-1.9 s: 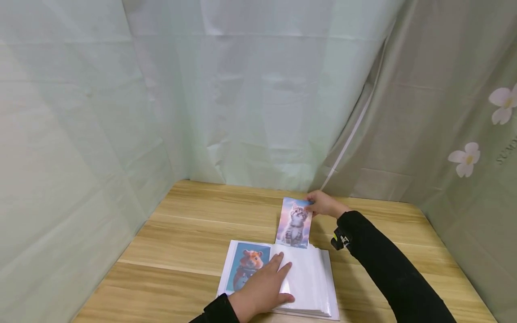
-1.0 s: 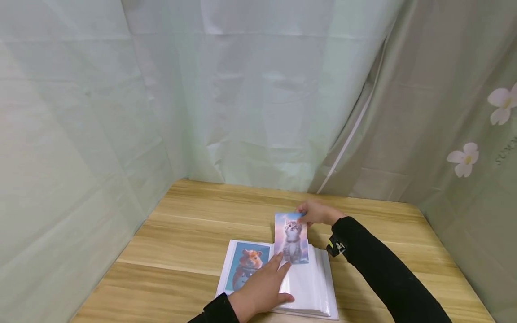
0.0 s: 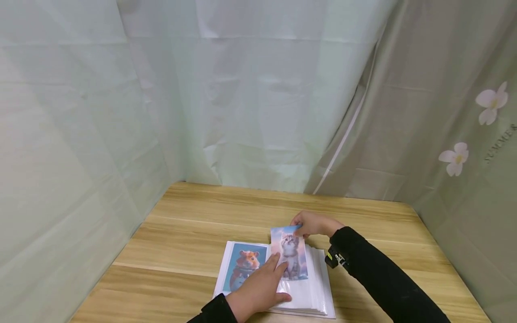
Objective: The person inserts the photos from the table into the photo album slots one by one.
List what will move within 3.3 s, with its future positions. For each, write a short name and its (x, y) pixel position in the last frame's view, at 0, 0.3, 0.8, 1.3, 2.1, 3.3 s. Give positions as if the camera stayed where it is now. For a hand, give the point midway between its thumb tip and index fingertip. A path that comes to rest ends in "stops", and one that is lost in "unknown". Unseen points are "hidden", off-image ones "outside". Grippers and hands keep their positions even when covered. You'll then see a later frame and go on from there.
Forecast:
kitten photo: (289, 252) (290, 254) (290, 255) (290, 262) (291, 270) (291, 274)

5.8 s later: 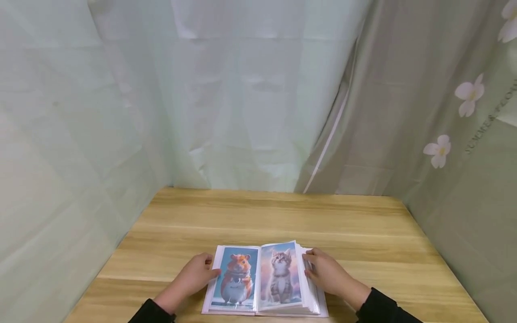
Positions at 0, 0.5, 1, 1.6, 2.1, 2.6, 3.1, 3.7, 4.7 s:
white photo album: (263, 279) (262, 278) (264, 276) (281, 278) (286, 277) (288, 277) (291, 278) (291, 277) hidden
left hand: (208, 266) (209, 264) (215, 254) (250, 256) (284, 279) (288, 289) stops

